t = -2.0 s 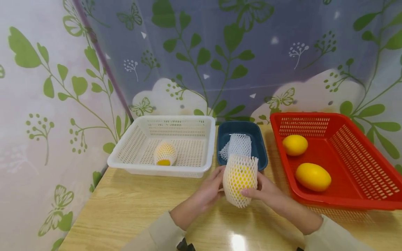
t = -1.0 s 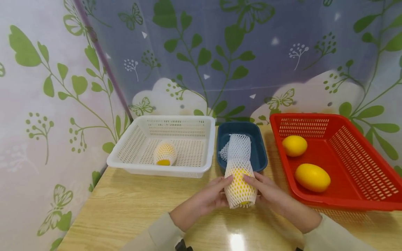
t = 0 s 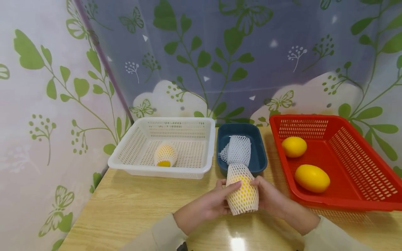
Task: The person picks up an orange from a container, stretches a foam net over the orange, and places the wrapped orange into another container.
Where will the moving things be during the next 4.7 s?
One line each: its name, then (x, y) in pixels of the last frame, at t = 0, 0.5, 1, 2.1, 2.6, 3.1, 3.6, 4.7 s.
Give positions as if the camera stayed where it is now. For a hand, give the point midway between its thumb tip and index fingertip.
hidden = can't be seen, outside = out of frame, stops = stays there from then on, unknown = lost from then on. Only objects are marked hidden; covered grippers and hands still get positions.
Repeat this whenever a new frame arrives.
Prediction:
orange wrapped in white foam net: (242, 191) (241, 193) (240, 187) (159, 123) (153, 117) (147, 139) (146, 153) (145, 154)
left hand: (234, 178) (233, 183) (234, 177) (161, 120) (154, 118) (150, 135) (151, 149) (150, 136)
right hand: (241, 178) (240, 178) (245, 167) (202, 149) (203, 153) stops

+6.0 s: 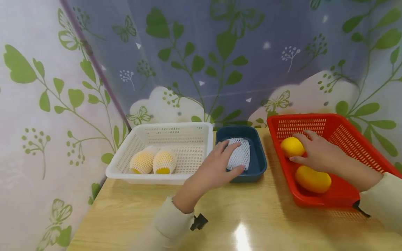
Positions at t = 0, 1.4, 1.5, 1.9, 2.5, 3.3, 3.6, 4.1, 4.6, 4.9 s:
large yellow orange: (313, 179) (313, 180) (313, 180) (313, 180) (312, 166) (292, 160) (269, 170) (246, 184) (238, 196) (236, 200)
left hand: (239, 155) (297, 179) (296, 179) (297, 180) (297, 180) (268, 152) (258, 155) (239, 175) (236, 186) (236, 190)
right hand: (285, 149) (295, 169) (295, 169) (295, 170) (295, 162) (282, 154) (264, 163) (243, 177) (235, 190) (233, 194)

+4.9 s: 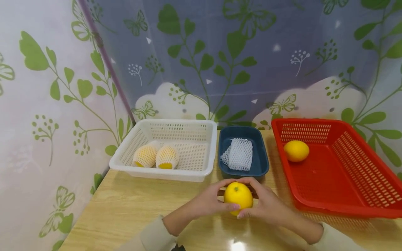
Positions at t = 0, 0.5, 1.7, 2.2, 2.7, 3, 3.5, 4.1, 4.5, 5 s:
large yellow orange: (238, 199) (237, 206) (237, 207) stops
left hand: (238, 189) (238, 197) (236, 199) (234, 198) (235, 198) (235, 198) (235, 198) (235, 200) (235, 199) (231, 184)
right hand: (235, 193) (233, 201) (240, 146) (235, 148) (238, 154) (240, 156) (241, 153) (242, 151) (246, 156) (249, 163)

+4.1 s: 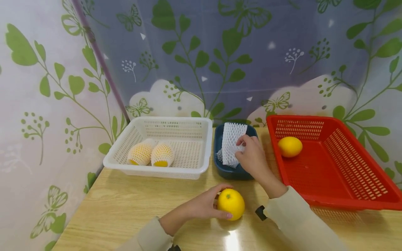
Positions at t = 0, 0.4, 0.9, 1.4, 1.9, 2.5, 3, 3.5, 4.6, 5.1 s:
white foam net sleeve: (233, 144) (236, 148) (237, 158) (232, 167) (233, 170) (231, 181) (228, 195) (238, 191) (234, 206) (233, 203)
left hand: (231, 197) (230, 196) (227, 181) (215, 152) (215, 157) (219, 166) (223, 173) (221, 173) (218, 192) (219, 189)
right hand: (237, 148) (242, 153) (245, 161) (240, 170) (237, 167) (232, 157) (232, 168) (237, 177) (241, 189) (241, 186)

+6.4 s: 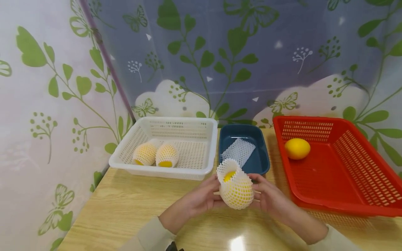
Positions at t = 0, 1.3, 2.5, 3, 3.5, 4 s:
large yellow orange: (236, 189) (237, 177) (236, 171) (238, 169) (238, 172) (235, 173)
white foam net sleeve: (236, 186) (235, 175) (235, 171) (237, 170) (238, 173) (234, 175)
left hand: (226, 172) (223, 165) (222, 160) (224, 162) (222, 160) (222, 159)
right hand: (245, 177) (246, 167) (244, 161) (245, 160) (245, 162) (244, 164)

